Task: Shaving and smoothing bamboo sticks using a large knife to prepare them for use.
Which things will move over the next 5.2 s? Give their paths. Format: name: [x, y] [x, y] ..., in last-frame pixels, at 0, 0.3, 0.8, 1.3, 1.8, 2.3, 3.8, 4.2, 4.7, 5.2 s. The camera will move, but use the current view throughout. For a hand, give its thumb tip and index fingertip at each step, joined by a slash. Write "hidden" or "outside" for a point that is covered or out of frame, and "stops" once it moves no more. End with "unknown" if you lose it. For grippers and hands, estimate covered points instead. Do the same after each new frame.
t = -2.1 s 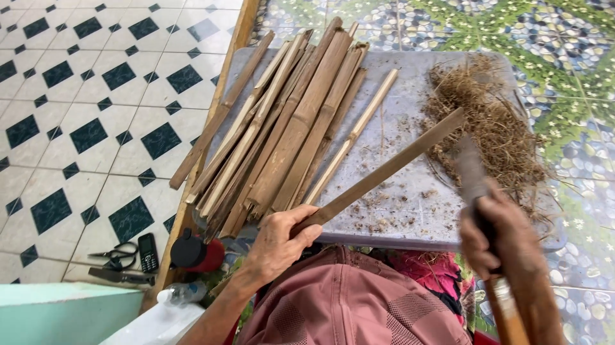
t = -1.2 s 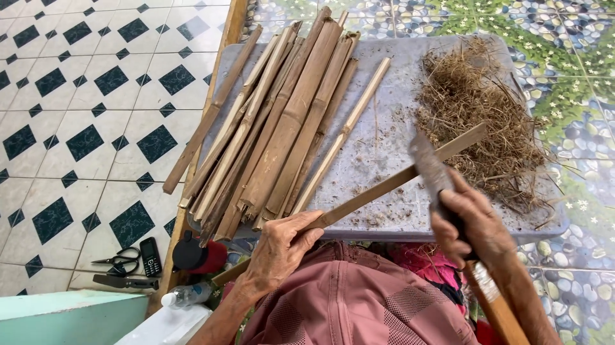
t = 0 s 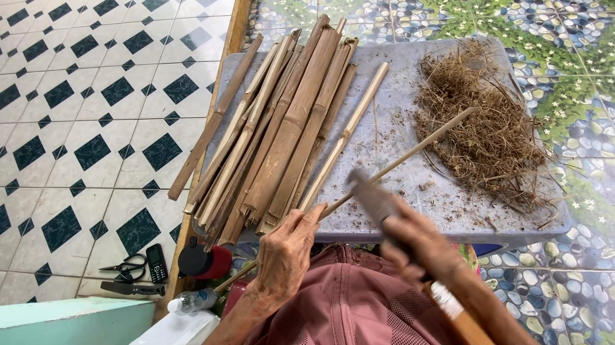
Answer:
flat brown bamboo strip: [348, 196] [343, 206] [358, 201] [348, 213] [334, 200] [349, 201] [361, 211] [369, 209] [363, 214] [358, 226]
large knife with wooden handle: [418, 264] [497, 230] [389, 283] [465, 251] [458, 253] [403, 272] [396, 289] [406, 289] [399, 293] [482, 257]
left hand: [317, 225]/[319, 202] [313, 227]/[318, 206] [327, 234]/[333, 221] [318, 239]/[324, 220] [314, 237]/[317, 205] [319, 241]/[328, 215] [338, 239]/[339, 223] [340, 241]/[331, 220] [337, 241]/[336, 224] [340, 244]/[334, 227]
right hand: [388, 223]/[378, 195] [489, 176]/[474, 147] [362, 249]/[355, 205] [445, 202]/[433, 164] [435, 200]/[421, 183] [378, 237]/[370, 199] [367, 255]/[353, 219] [374, 256]/[357, 217] [367, 259]/[355, 214] [466, 204]/[459, 169]

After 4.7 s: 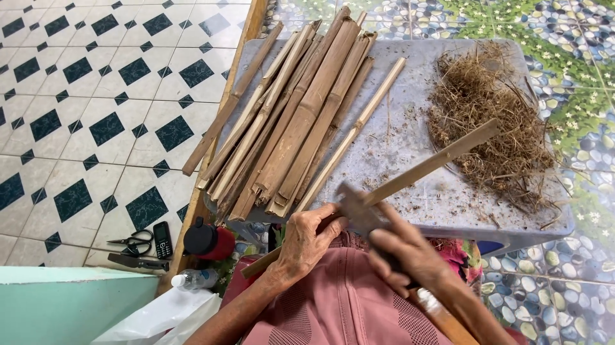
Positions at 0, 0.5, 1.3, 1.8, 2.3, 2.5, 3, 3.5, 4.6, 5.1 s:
flat brown bamboo strip: [374, 196] [368, 209] [363, 210] [353, 206] [354, 209] [369, 201] [351, 213] [350, 203] [352, 211] [349, 206]
large knife with wooden handle: [404, 271] [486, 245] [500, 246] [476, 250] [450, 257] [404, 276] [488, 236] [422, 266] [475, 248] [509, 242]
left hand: [348, 220]/[347, 204] [350, 223]/[345, 208] [343, 225]/[346, 210] [340, 218]/[336, 203] [340, 223]/[342, 207] [342, 224]/[349, 216] [340, 221]/[343, 220] stops
right hand: [375, 237]/[366, 196] [475, 192]/[470, 161] [487, 195]/[484, 168] [457, 202]/[450, 167] [430, 209]/[434, 177] [377, 243]/[374, 203] [476, 189]/[470, 158] [395, 230]/[391, 195] [453, 200]/[441, 178] [497, 187]/[491, 158]

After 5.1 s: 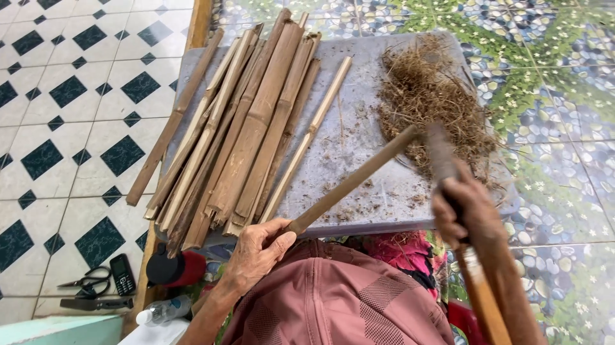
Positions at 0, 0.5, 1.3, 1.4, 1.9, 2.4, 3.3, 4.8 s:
flat brown bamboo strip: [307, 218] [319, 200] [308, 216] [306, 219] [300, 220] [300, 210] [321, 191] [331, 193]
large knife with wooden handle: [461, 235] [358, 272] [438, 235] [454, 223] [433, 232] [387, 248] [357, 273] [363, 267]
left hand: [294, 236]/[301, 230] [299, 230]/[298, 222] [296, 235]/[290, 215] [295, 236]/[290, 215] [295, 234]/[292, 217] [287, 229]/[293, 215] [288, 230]/[297, 219] [292, 234]/[302, 221]
right hand: [444, 182]/[437, 153] [325, 239]/[315, 202] [413, 186]/[404, 152] [430, 173]/[421, 152] [414, 177]/[421, 131] [364, 207]/[358, 173] [325, 240]/[318, 203] [333, 237]/[324, 201]

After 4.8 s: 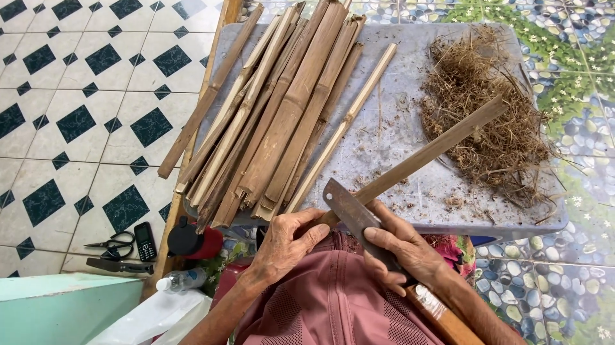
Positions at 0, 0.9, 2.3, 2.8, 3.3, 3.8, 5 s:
flat brown bamboo strip: [373, 190] [378, 190] [373, 198] [360, 203] [329, 88] [283, 100] [374, 229]
large knife with wooden handle: [399, 270] [406, 266] [456, 253] [576, 238] [484, 242] [415, 292] [472, 251]
left hand: [328, 228]/[339, 216] [325, 227]/[329, 230] [323, 232]/[330, 215] [304, 238]/[312, 233] [311, 169]/[313, 156] [323, 126]/[316, 112] [342, 265]/[366, 231]
right hand: [371, 237]/[361, 196] [375, 233]/[366, 190] [431, 208]/[417, 172] [573, 171]/[566, 141] [479, 185]/[473, 147] [388, 253]/[370, 213] [463, 192]/[468, 166]

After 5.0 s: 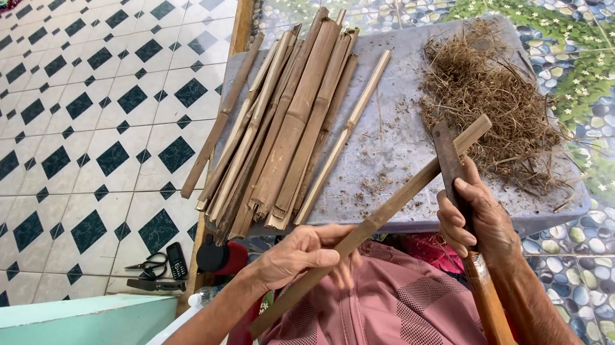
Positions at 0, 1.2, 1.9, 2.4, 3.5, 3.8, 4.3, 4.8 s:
flat brown bamboo strip: [370, 225] [355, 214] [361, 212] [366, 207] [349, 197] [358, 194] [359, 192] [363, 196]
large knife with wooden handle: [471, 240] [426, 268] [445, 249] [439, 256] [418, 251] [402, 267] [400, 266] [408, 274]
left hand: [340, 260]/[365, 229] [331, 237]/[337, 234] [335, 237]/[339, 238] [332, 235]/[337, 222] [334, 220]/[339, 216] [334, 221]/[343, 219] [333, 221]/[342, 219] [335, 224]/[344, 208]
right hand: [455, 183]/[457, 157] [394, 228]/[400, 189] [420, 208]/[421, 171] [412, 213]/[409, 180] [386, 213]/[378, 178] [367, 231]/[361, 194] [364, 231]/[355, 203] [372, 237]/[361, 202]

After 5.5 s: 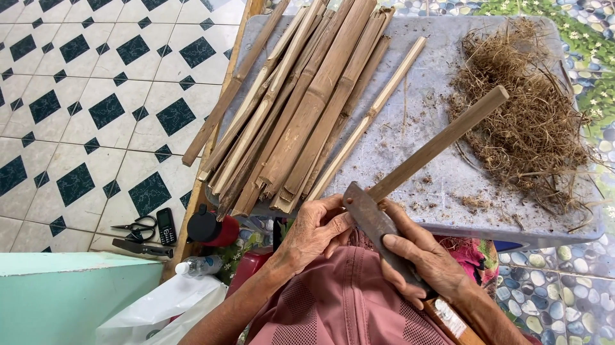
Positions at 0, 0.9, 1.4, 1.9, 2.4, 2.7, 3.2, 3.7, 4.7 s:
large knife with wooden handle: [418, 283] [431, 272] [418, 277] [421, 275] [423, 273] [429, 273] [425, 274] [419, 278] [434, 270]
left hand: [356, 218]/[362, 215] [348, 219]/[357, 218] [355, 216]/[364, 202] [354, 217]/[363, 204] [356, 217]/[362, 201] [359, 220]/[361, 198] [358, 218]/[364, 205] [361, 219]/[363, 198] [355, 221]/[360, 203]
right hand: [388, 241]/[383, 197] [405, 232]/[400, 188] [386, 237]/[377, 193] [388, 238]/[381, 191] [392, 238]/[379, 201] [395, 235]/[378, 203] [400, 234]/[399, 191] [390, 238]/[377, 206] [404, 234]/[407, 189]

